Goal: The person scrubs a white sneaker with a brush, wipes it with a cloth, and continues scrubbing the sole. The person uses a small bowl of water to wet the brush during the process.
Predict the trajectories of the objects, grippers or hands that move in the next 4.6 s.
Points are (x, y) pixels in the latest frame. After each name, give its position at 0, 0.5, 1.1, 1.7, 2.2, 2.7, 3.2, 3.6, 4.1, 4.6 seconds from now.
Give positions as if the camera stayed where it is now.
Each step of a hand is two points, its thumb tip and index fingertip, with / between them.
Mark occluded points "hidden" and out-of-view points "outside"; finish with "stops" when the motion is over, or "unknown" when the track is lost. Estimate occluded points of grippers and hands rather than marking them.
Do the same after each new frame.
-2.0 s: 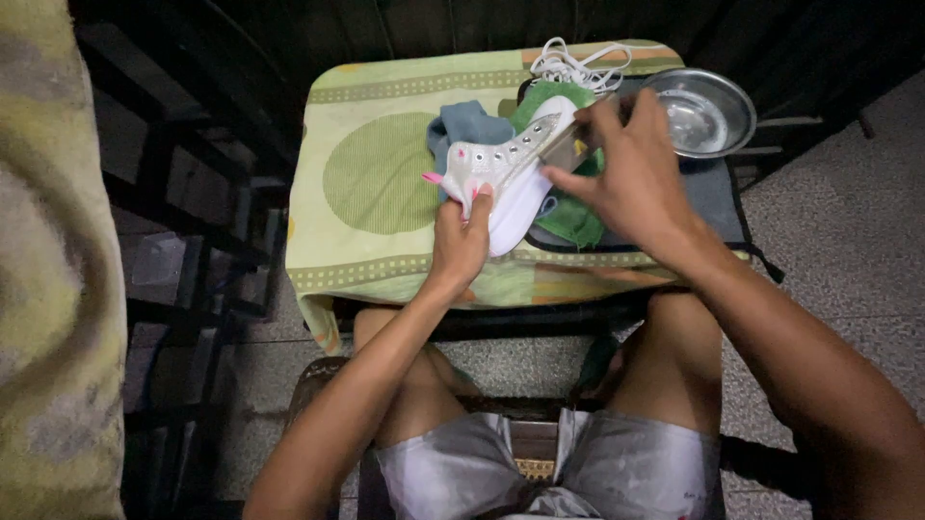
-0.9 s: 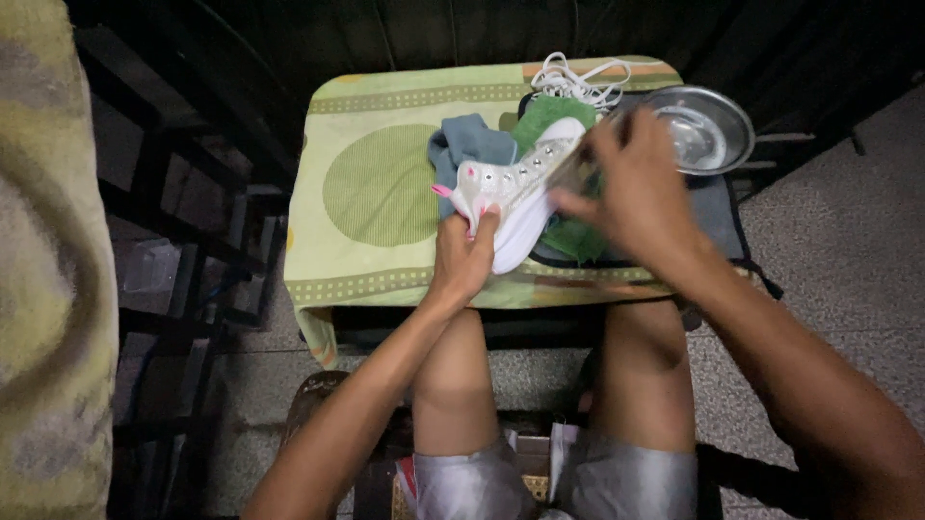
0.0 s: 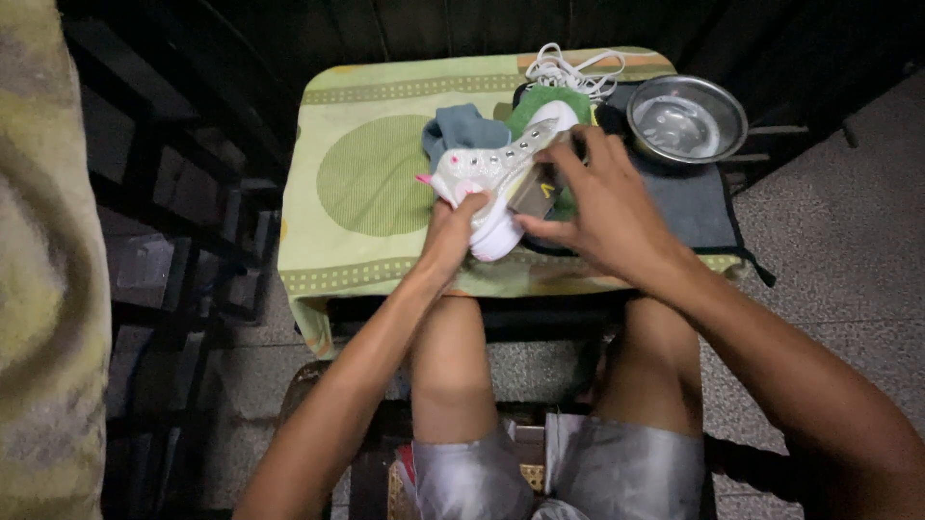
wooden scrub brush: (536, 188) (534, 185) (514, 232) (512, 230) (525, 219) (512, 227) (510, 214) (507, 207) (512, 210) (518, 207)
left hand: (496, 186)/(472, 182) (499, 189)/(483, 176) (494, 198)/(499, 184) (492, 196)/(490, 174) (496, 186)/(480, 180) (474, 176)/(470, 174) (469, 184)/(475, 186) (464, 185)/(474, 190) (456, 195)/(461, 197) (456, 196)/(462, 197)
right hand: (519, 223)/(538, 160) (521, 225)/(540, 161) (501, 277)/(511, 210) (500, 262)/(527, 200) (507, 253)/(531, 191) (493, 272)/(520, 210) (491, 259)/(492, 194) (505, 258)/(486, 186) (510, 258)/(513, 192) (512, 256)/(524, 188)

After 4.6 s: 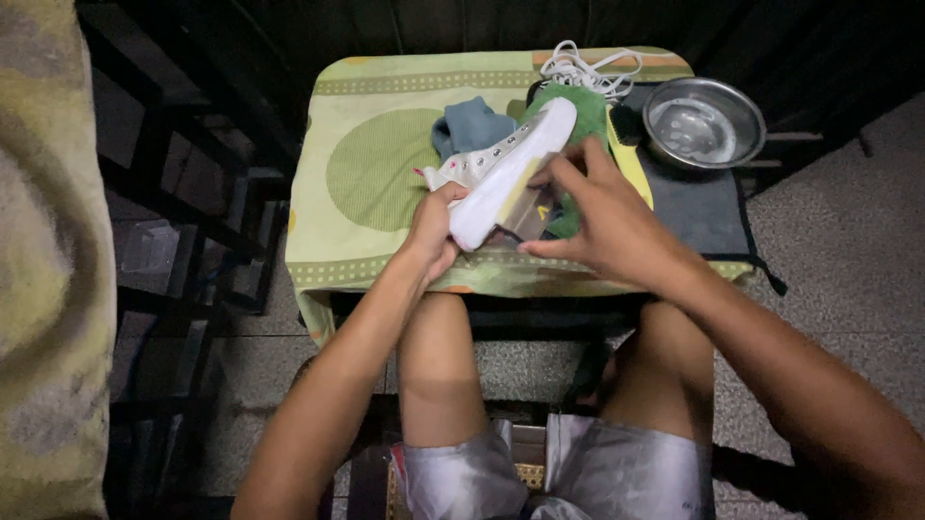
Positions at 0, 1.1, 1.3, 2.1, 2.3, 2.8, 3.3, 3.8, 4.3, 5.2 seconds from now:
white high-top sneaker: (499, 170) (508, 174) (508, 174) (512, 182) (510, 184) (512, 183) (509, 186) (509, 191) stops
wooden scrub brush: (530, 204) (528, 211) (520, 222) (568, 175) (588, 151) (573, 168) (589, 154) (571, 192) (598, 159) (615, 138)
left hand: (466, 191)/(472, 193) (483, 196)/(482, 188) (484, 198)/(493, 188) (488, 200)/(494, 194) (481, 198)/(487, 192) (484, 202)/(488, 190) (496, 197)/(479, 186) stops
right hand: (523, 254)/(537, 185) (520, 253)/(522, 192) (513, 266)/(509, 196) (555, 215)/(569, 154) (568, 183)/(592, 121) (557, 200)/(595, 136) (579, 196)/(595, 136) (560, 230)/(567, 169) (585, 199)/(600, 137) (595, 173)/(614, 119)

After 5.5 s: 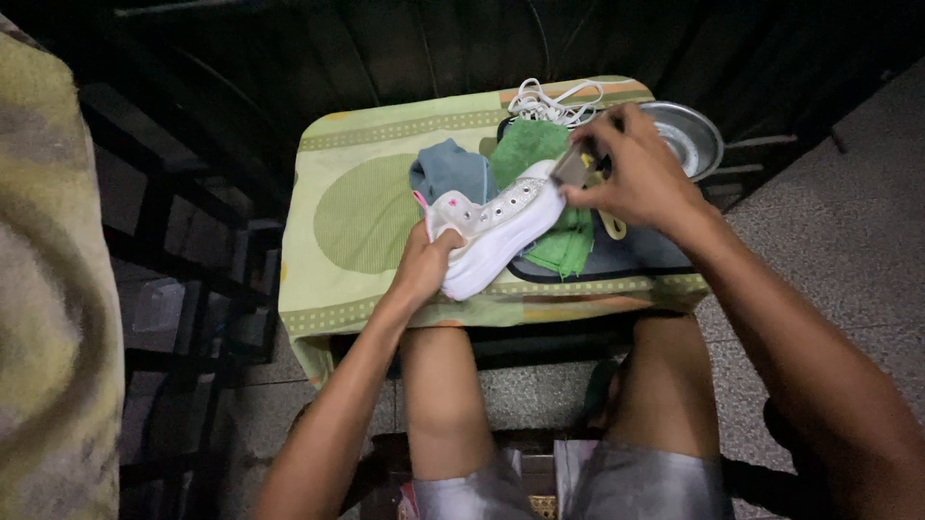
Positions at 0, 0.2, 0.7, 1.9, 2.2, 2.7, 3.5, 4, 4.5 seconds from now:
white high-top sneaker: (490, 227) (490, 228) (475, 215) (467, 218) (468, 218) (475, 225) (477, 228) (487, 237) (489, 239)
wooden scrub brush: (578, 163) (578, 155) (568, 162) (553, 182) (553, 192) (574, 182) (570, 186) (579, 180) (580, 185)
left hand: (466, 239)/(467, 225) (458, 241)/(466, 231) (455, 226)/(443, 221) (462, 230)/(452, 219) (435, 234)/(447, 218) (436, 239)/(448, 224) (440, 241)/(449, 227) (448, 246)/(457, 235) (448, 248)/(457, 238)
right hand: (567, 198)/(573, 139) (567, 188)/(573, 133) (562, 205)/(567, 146) (544, 224)/(560, 158) (553, 239)/(561, 176) (576, 214)/(573, 163) (576, 218)/(570, 161) (583, 216)/(564, 162) (586, 218)/(562, 169)

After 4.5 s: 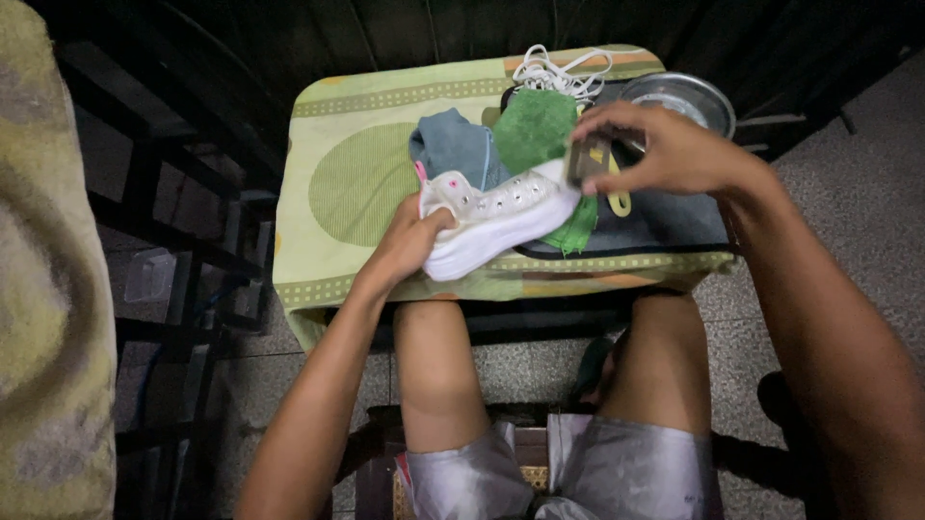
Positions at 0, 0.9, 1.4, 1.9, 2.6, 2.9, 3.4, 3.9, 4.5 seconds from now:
white high-top sneaker: (491, 214) (471, 193) (470, 190) (464, 181) (471, 167) (472, 168) (469, 163) (453, 157) (444, 155)
wooden scrub brush: (588, 159) (577, 139) (577, 132) (533, 168) (525, 167) (501, 210) (512, 188) (498, 208) (497, 214)
left hand: (448, 222)/(458, 213) (434, 205)/(433, 197) (432, 204)/(441, 190) (432, 202)/(446, 198) (445, 197)/(444, 198) (442, 200)/(447, 187) (456, 196)/(458, 161) (463, 194)/(459, 170) (460, 192)/(447, 174)
right hand: (593, 194)/(570, 141) (565, 181)/(583, 120) (563, 166)/(588, 112) (523, 213)/(541, 145) (515, 215)/(537, 145) (497, 261)/(503, 189) (501, 238)/(508, 159) (495, 258)/(492, 183) (489, 266)/(498, 197)

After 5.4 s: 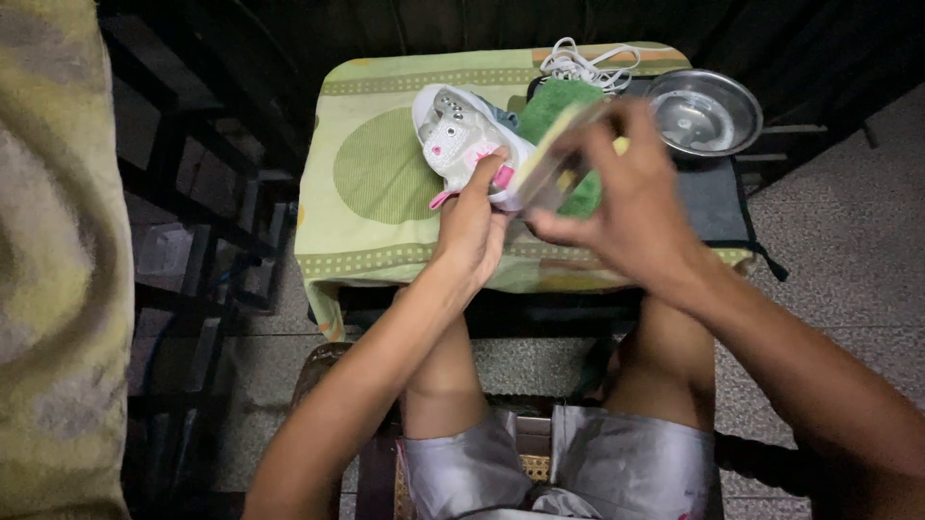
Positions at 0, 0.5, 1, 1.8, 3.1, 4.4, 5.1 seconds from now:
white high-top sneaker: (467, 147) (464, 147) (470, 145) (470, 142) (415, 119) (463, 144) (459, 133)
wooden scrub brush: (558, 156) (544, 164) (565, 157) (563, 156) (565, 138) stops
blue-grey cloth: (504, 117) (504, 117) (504, 117) (504, 117) (504, 117) (536, 197) (503, 189)
left hand: (502, 154)/(497, 144) (491, 143)/(491, 136) (490, 143)/(485, 131) (486, 147)/(481, 129) (424, 136)/(434, 129) (473, 157)/(484, 155) (468, 176)/(484, 182)
right hand: (538, 210)/(563, 143) (525, 222)/(547, 152) (542, 212)/(569, 139) (539, 208)/(571, 140) (512, 136)/(506, 125) (532, 210)/(547, 169) (504, 222)/(534, 173)

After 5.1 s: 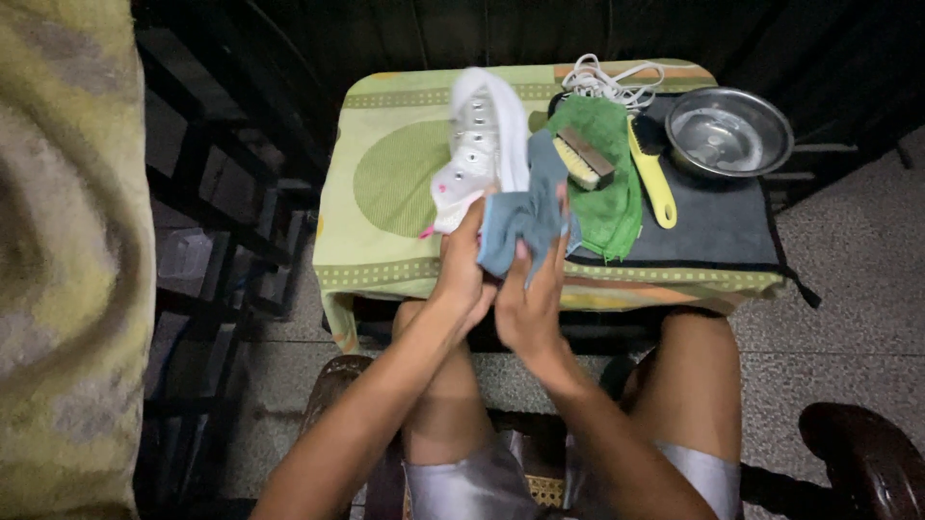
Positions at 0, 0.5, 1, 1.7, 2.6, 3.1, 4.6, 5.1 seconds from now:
white high-top sneaker: (481, 152) (537, 179) (460, 133) (539, 194) (490, 156) (529, 195) (559, 80) (543, 247)
blue-grey cloth: (529, 214) (581, 89) (519, 214) (602, 143) (535, 162) (585, 157) (513, 173) (513, 173)
left hand: (490, 195)/(505, 201) (531, 215)/(507, 168) (459, 180)/(460, 179) (519, 243)/(504, 165) (485, 202)/(464, 143) (498, 234)/(503, 164) (458, 209)/(481, 217) (543, 201)/(543, 183)
right hand: (526, 244)/(557, 194) (589, 38)/(567, 59) (500, 250)/(500, 199) (615, 97)/(583, 80) (546, 110)/(558, 56) (584, 81)/(563, 78) (574, 128)/(618, 12) (591, 122)/(577, 137)

